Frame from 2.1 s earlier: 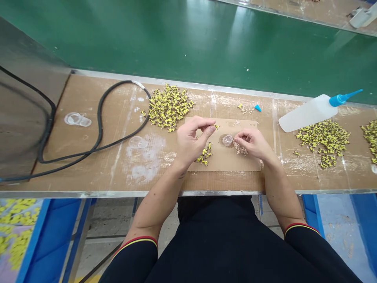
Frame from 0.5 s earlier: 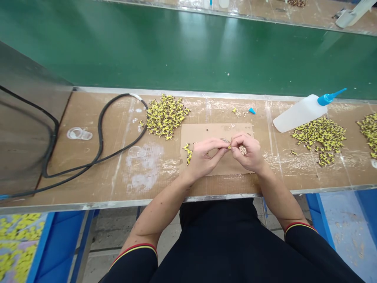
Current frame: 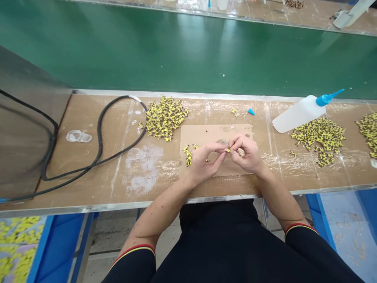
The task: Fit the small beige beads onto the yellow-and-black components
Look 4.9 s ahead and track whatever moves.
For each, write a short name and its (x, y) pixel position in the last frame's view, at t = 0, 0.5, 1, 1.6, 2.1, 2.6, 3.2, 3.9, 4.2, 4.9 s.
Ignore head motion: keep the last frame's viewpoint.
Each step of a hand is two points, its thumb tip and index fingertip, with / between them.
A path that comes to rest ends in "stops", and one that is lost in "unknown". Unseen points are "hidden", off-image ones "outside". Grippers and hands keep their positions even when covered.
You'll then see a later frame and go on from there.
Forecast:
left hand: (226, 154)/(225, 150) (226, 153)/(226, 154) (224, 153)/(219, 151) (225, 153)/(214, 148) (227, 154)/(215, 147) (228, 156)/(217, 145) (227, 156)/(227, 144) (225, 155)/(229, 154) stops
right hand: (229, 152)/(233, 156) (229, 152)/(233, 156) (227, 150)/(230, 155) (227, 152)/(227, 154) (227, 151)/(230, 156) (226, 156)/(232, 158) (231, 157)/(230, 151) (227, 158)/(229, 161) (226, 158)/(227, 162) (226, 160)/(225, 160)

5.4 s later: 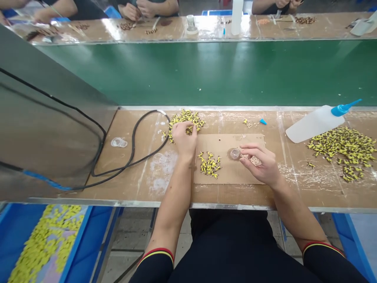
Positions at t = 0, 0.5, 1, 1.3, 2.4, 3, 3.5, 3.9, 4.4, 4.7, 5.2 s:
yellow-and-black component: hidden hidden hidden hidden hidden hidden (211, 141) (216, 142) (213, 141) (218, 144) (237, 155)
small beige bead: hidden hidden hidden hidden (242, 162) (242, 153) (240, 152) (240, 152) (240, 152) (244, 149) (245, 156)
left hand: (195, 127)/(196, 127) (203, 149)/(206, 148) (202, 155)/(208, 154) (209, 146)/(211, 147) (241, 165)/(243, 166) (224, 148)/(228, 149) (213, 143)/(208, 135) (218, 142)/(208, 133) (218, 142)/(209, 135) (223, 145)/(216, 140) (239, 159)/(232, 155)
right hand: (241, 160)/(239, 157) (251, 155)/(252, 156) (254, 163)/(252, 166) (253, 162)/(252, 166) (241, 165)/(242, 165) (244, 155)/(242, 157) (242, 151)/(240, 154) (242, 151)/(239, 154) (242, 151)/(240, 154) (245, 149)/(244, 152) (245, 156)/(245, 159)

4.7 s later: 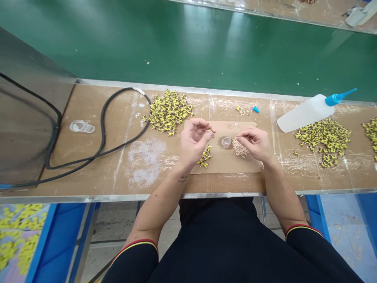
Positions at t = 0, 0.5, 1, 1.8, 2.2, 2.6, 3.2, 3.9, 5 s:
yellow-and-black component: (209, 130) (229, 144) (232, 147) (232, 149) (232, 148) (203, 121) hidden hidden hidden
left hand: (215, 132)/(206, 127) (232, 148)/(224, 143) (234, 150)/(228, 146) (230, 151)/(231, 150) (229, 151)/(229, 147) (200, 125)/(197, 122) (182, 117)/(187, 116) (203, 145)/(203, 143) (199, 129)/(195, 130)
right hand: (237, 137)/(236, 141) (237, 145)/(237, 147) (235, 147)/(235, 150) (234, 149)/(235, 152) (232, 149)/(235, 152) (241, 142)/(240, 137) (246, 140)/(243, 140) (242, 154)/(240, 153) (244, 155)/(243, 154)

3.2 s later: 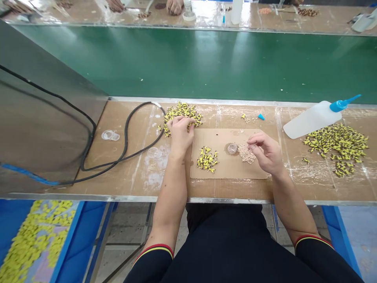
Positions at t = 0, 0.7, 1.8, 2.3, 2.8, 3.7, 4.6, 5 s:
yellow-and-black component: hidden hidden (207, 138) hidden hidden hidden (220, 141) (219, 139)
small beige bead: hidden hidden hidden hidden (246, 152) (240, 159) (243, 145) (238, 146)
left hand: (192, 126)/(197, 124) (210, 151)/(210, 149) (207, 136)/(203, 137) (211, 139)/(208, 140) (235, 156)/(238, 157) (240, 160)/(241, 163) (226, 146)/(228, 138) (223, 139)/(227, 136)
right hand: (251, 145)/(248, 146) (248, 160)/(247, 159) (251, 161)/(250, 160) (255, 157)/(255, 159) (245, 155)/(246, 153) (239, 161)/(239, 161) (243, 144)/(244, 147) (240, 146)/(239, 149)

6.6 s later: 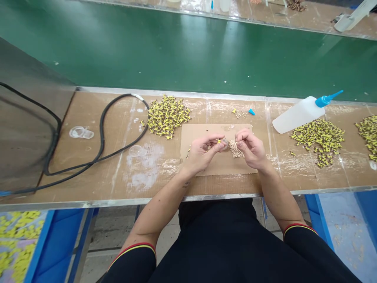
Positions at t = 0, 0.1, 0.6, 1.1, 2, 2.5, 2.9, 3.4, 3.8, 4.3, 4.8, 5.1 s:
yellow-and-black component: (219, 141) (222, 142) (228, 147) (228, 147) (224, 144) (224, 146) (225, 146) hidden hidden hidden hidden hidden
left hand: (226, 145)/(226, 137) (225, 144)/(227, 139) (229, 149)/(228, 146) (229, 150)/(229, 147) (222, 148)/(226, 144) (223, 149)/(226, 147) (224, 149)/(221, 143) (179, 120)/(184, 117) (192, 139)/(195, 137) (202, 147)/(201, 151) (197, 131)/(199, 133) (203, 135)/(199, 135)
right hand: (237, 142)/(235, 144) (236, 142)/(235, 145) (232, 146)/(231, 149) (230, 146)/(230, 150) (227, 144)/(225, 148) (227, 145)/(225, 148) (229, 144)/(225, 144) (247, 137)/(240, 139) (241, 148)/(239, 148) (240, 150)/(239, 155) stops

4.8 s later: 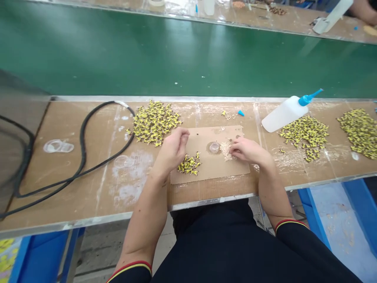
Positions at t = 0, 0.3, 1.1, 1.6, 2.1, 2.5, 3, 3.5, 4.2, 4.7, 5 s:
yellow-and-black component: hidden hidden (209, 154) (208, 154) (193, 138) (198, 137) (196, 137) (201, 140) (218, 150) stops
small beige bead: hidden hidden (218, 155) (217, 153) (223, 143) (219, 145) (219, 145) (225, 144) (220, 149) hidden hidden
left hand: (185, 136)/(188, 138) (192, 139)/(188, 139) (219, 155)/(220, 157) (218, 155)/(218, 158) (197, 140)/(195, 139) (202, 139)/(196, 138) (198, 138)/(196, 138) (206, 141)/(206, 140) (218, 152)/(220, 150) stops
right hand: (232, 153)/(231, 156) (230, 153)/(229, 156) (220, 155)/(217, 159) (217, 154)/(215, 154) (226, 143)/(224, 146) (221, 144)/(219, 147) (221, 144)/(219, 147) (225, 143)/(224, 146) (222, 150)/(221, 152) (220, 150)/(220, 153) (218, 151)/(219, 153)

